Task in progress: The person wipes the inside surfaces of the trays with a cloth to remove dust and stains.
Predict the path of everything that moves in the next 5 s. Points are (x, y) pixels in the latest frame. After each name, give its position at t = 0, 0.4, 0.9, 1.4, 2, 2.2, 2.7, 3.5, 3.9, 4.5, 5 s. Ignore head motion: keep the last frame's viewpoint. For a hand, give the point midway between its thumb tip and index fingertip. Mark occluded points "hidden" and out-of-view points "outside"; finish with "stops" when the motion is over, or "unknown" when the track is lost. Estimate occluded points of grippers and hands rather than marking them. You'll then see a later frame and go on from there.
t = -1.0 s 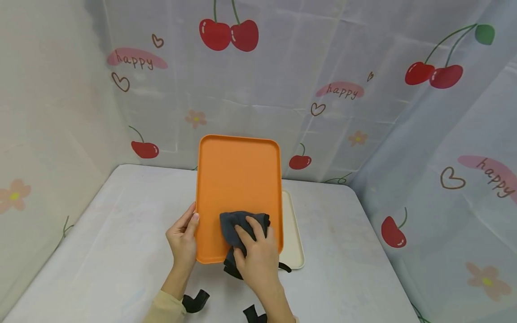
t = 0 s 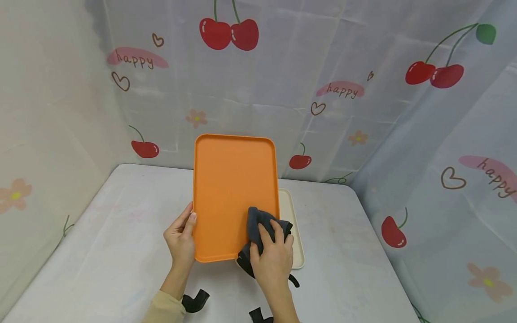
orange tray: (236, 197) (239, 197) (241, 197) (241, 198) (239, 197) (237, 196) (233, 195) (233, 196) (225, 199) (203, 212) (197, 219)
dark gray cloth: (263, 233) (248, 239) (222, 245) (216, 249) (232, 247) (243, 245) (263, 242) (269, 242) (273, 240) (299, 244) (307, 245)
left hand: (195, 207) (198, 207) (199, 207) (199, 208) (197, 208) (194, 206) (192, 206) (192, 205) (185, 206) (167, 213) (163, 217)
right hand: (259, 233) (242, 239) (218, 249) (211, 255) (229, 251) (240, 248) (260, 243) (266, 242) (270, 240) (295, 239) (304, 240)

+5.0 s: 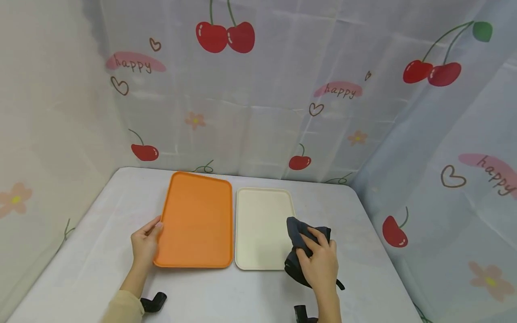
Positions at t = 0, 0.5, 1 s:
dark gray cloth: (306, 246) (325, 246) hidden
right hand: (303, 241) (322, 239) unknown

